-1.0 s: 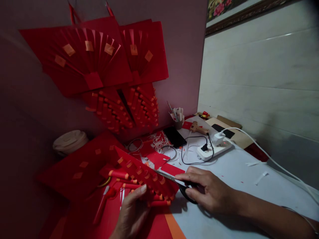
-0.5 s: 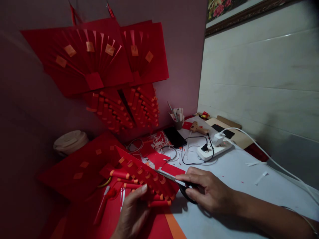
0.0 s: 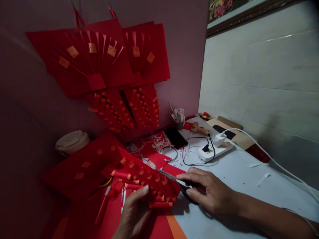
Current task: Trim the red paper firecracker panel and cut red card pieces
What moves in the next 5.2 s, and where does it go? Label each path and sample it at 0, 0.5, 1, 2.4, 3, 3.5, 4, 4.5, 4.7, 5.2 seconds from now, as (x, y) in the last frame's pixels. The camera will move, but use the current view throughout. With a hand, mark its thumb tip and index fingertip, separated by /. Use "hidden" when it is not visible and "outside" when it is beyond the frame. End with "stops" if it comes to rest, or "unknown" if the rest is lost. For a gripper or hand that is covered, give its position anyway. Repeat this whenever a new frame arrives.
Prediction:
black-handled scissors: (179, 181) (180, 182) (179, 181) (179, 181) (179, 181) (179, 181) (179, 181) (179, 181) (179, 181) (184, 176)
right hand: (189, 192)/(174, 179) (190, 193)/(175, 180) (189, 193)/(175, 180) (189, 192)/(175, 179) (189, 192)/(174, 178) (189, 192)/(175, 178) (188, 191)/(174, 177) (189, 193)/(174, 179) (188, 193)/(174, 179) (185, 182)/(175, 172)

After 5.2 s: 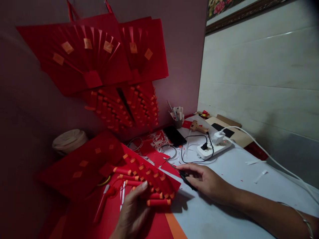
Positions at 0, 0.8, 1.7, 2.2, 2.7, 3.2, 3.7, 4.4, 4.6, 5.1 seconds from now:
red paper firecracker panel: (147, 176) (144, 180) (141, 177) (134, 173) (142, 179) (149, 177) (155, 176) (183, 209) (184, 202) (187, 217)
black-handled scissors: (182, 174) (179, 179) (181, 165) (182, 165) (186, 177) (190, 168) (190, 158) (183, 171) (188, 163) (190, 171)
left hand: (149, 185)/(147, 181) (141, 179)/(138, 181) (141, 180)/(138, 180) (138, 177)/(134, 177) (150, 188)/(150, 179) unknown
right hand: (183, 180)/(174, 171) (179, 183)/(173, 177) (187, 174)/(178, 164) (186, 177)/(178, 165) (183, 193)/(177, 165) (188, 178)/(183, 160) (190, 166)/(186, 160) (186, 191)/(178, 171) (190, 181)/(184, 166) (189, 190)/(182, 173)

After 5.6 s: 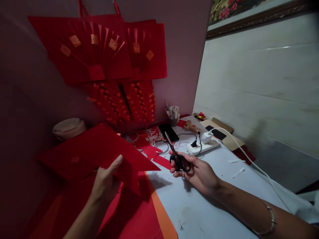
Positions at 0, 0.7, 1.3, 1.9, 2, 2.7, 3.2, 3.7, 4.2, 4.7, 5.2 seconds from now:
red paper firecracker panel: (122, 154) (124, 163) (116, 161) stops
black-handled scissors: (176, 155) (167, 174) (167, 182) stops
left hand: (121, 159)/(118, 156) (124, 162)/(125, 159) (116, 162)/(116, 158) (116, 162)/(114, 158) (116, 163)/(114, 158) (116, 163)/(115, 157) stops
right hand: (183, 154)/(172, 155) (169, 179)/(163, 168) (170, 192)/(161, 180) stops

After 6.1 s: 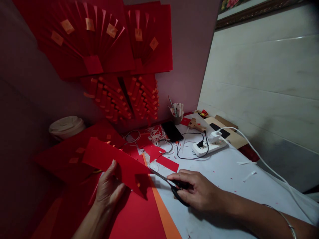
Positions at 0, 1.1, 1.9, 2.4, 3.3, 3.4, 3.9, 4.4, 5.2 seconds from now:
right hand: (178, 194)/(164, 184) (178, 193)/(164, 178) (180, 196)/(166, 180) (179, 195)/(166, 180) (178, 194)/(166, 182) (179, 195)/(166, 182) (182, 199)/(167, 182) (180, 196)/(167, 179) (180, 196)/(167, 180)

